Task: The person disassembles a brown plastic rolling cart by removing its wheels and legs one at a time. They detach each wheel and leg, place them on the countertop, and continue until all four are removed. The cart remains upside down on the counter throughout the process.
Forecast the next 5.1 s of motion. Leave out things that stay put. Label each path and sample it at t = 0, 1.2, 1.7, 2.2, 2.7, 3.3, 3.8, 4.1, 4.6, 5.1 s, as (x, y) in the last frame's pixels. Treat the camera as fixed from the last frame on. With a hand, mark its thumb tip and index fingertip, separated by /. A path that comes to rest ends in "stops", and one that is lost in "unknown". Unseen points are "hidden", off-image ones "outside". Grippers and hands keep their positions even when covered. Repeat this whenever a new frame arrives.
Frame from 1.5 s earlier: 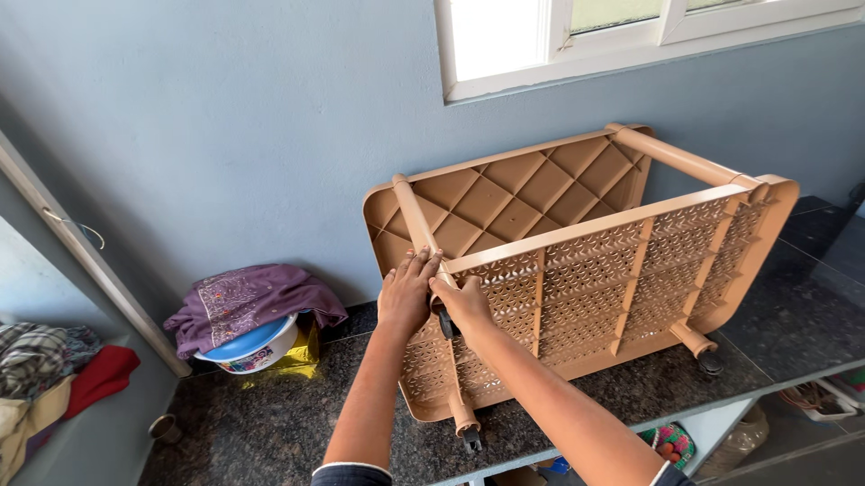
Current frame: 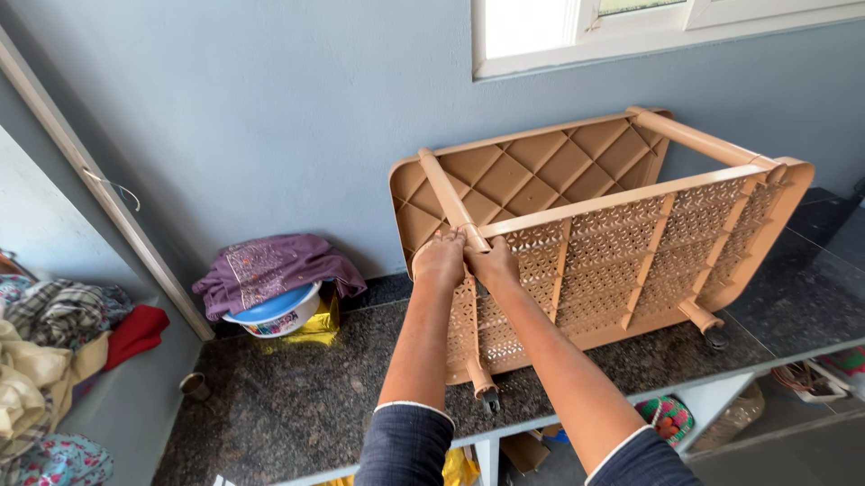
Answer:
left hand: (452, 259)/(460, 228) (457, 253)/(465, 224) (471, 267)/(463, 231) (464, 264)/(463, 227) (462, 258)/(465, 224) (463, 257)/(466, 222) (469, 269)/(482, 221) (479, 263)/(482, 220) (475, 269)/(476, 224) (467, 240)/(472, 220)
right hand: (460, 248)/(487, 246) (460, 249)/(495, 244) (462, 261)/(496, 246) (462, 267)/(489, 245) (468, 264)/(490, 242) (477, 260)/(487, 240) (475, 254)/(489, 241) (465, 260)/(494, 242) stops

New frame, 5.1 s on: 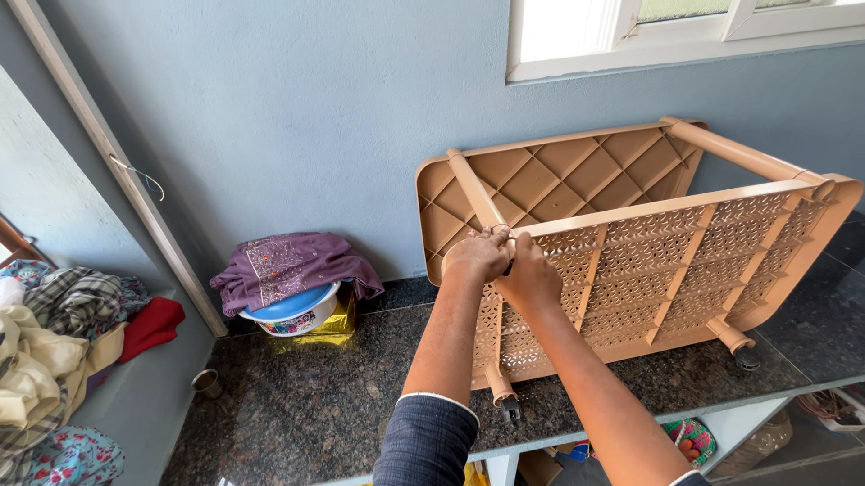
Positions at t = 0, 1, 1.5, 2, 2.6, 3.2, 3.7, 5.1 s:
left hand: (500, 246)/(504, 226) (507, 246)/(506, 226) (506, 245)/(507, 227) (508, 246)/(506, 228) (491, 262)/(511, 229) stops

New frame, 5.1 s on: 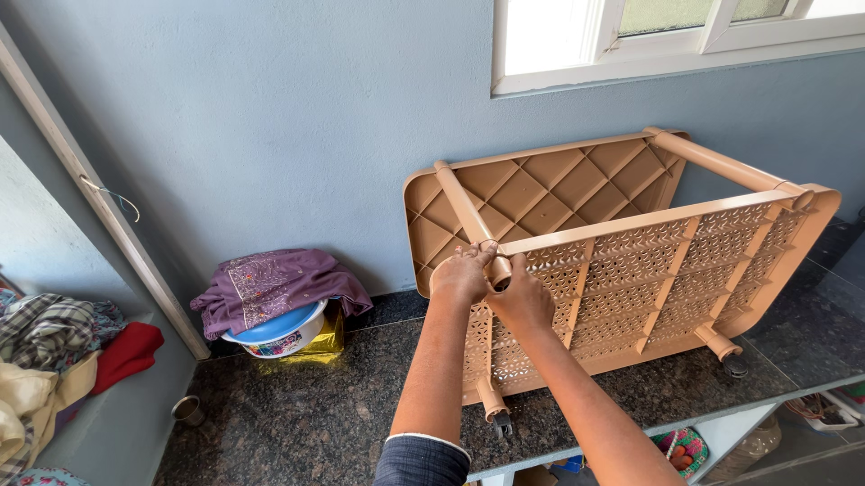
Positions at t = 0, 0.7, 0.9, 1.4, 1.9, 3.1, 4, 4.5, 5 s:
right hand: (482, 288)/(511, 271) (481, 282)/(516, 272) (483, 272)/(506, 267) (487, 274)/(508, 271) (490, 270)/(504, 275) (480, 283)/(503, 277) (481, 277)/(507, 278) (485, 269)/(505, 271) (495, 267)/(506, 275)

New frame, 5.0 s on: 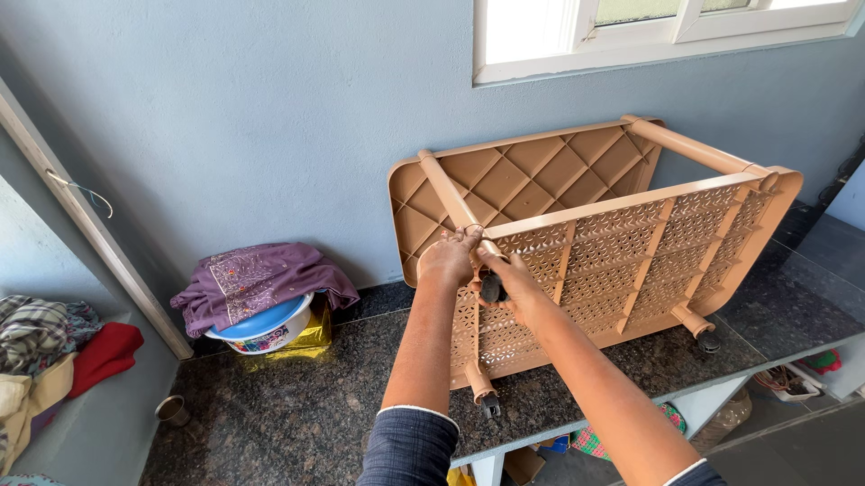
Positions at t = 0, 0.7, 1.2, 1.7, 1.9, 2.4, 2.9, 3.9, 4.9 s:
left hand: (460, 269)/(481, 231) (463, 261)/(484, 228) (469, 261)/(485, 228) (457, 263)/(482, 231) (463, 262)/(482, 229) (466, 262)/(482, 230) (469, 253)/(478, 230) (464, 255)/(480, 227) (461, 257)/(482, 228)
right hand: (481, 252)/(492, 261) (474, 257)/(493, 260) (472, 254)/(492, 259) (487, 246)/(491, 260) (468, 256)/(495, 247) (467, 272)/(500, 255) (475, 281)/(496, 255) stops

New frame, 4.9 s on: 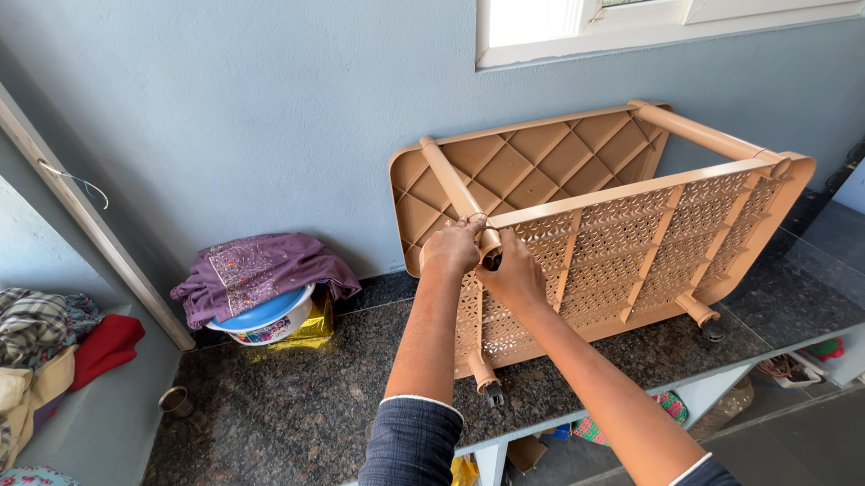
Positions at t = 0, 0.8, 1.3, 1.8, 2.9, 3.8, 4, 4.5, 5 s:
short brown leg with black caster wheel: (491, 252) (495, 251) (495, 252) (495, 251) (495, 259) (518, 275) (520, 276) (530, 282) (540, 276)
left hand: (464, 247)/(485, 217) (473, 245)/(484, 218) (471, 247)/(482, 217) (465, 246)/(482, 217) (462, 242)/(481, 217) (479, 264)/(467, 265) (497, 265)/(508, 274) (498, 267)/(499, 273) (508, 264)/(500, 265)
right hand: (474, 272)/(497, 246) (471, 256)/(498, 244) (470, 257)/(500, 247) (472, 259)/(503, 243) (490, 284)/(505, 240) (520, 265)/(538, 264) (526, 266)/(541, 270) (565, 263)/(550, 282) (592, 278)/(567, 283)

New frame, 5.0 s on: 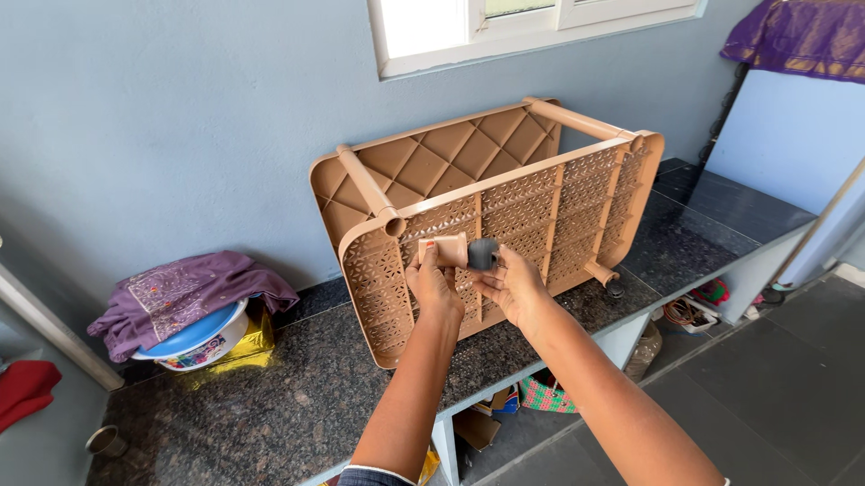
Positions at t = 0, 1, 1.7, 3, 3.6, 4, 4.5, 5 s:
short brown leg with black caster wheel: (459, 252) (533, 237) (626, 208) (706, 157) (716, 138) (736, 124) (748, 120) (727, 109)
left hand: (430, 246)/(425, 249) (502, 228)/(494, 229) (593, 203)/(582, 202) (679, 150)/(671, 149) (692, 128)/(687, 126) (709, 117)/(711, 115) (717, 117)/(714, 117) (696, 110)/(698, 109)
right hand: (503, 247)/(483, 255) (568, 227)/(554, 229) (666, 199)/(649, 206) (746, 152)/(729, 156) (752, 135)/(737, 140) (767, 121)/(753, 126) (779, 114)/(765, 119) (756, 102)/(743, 108)

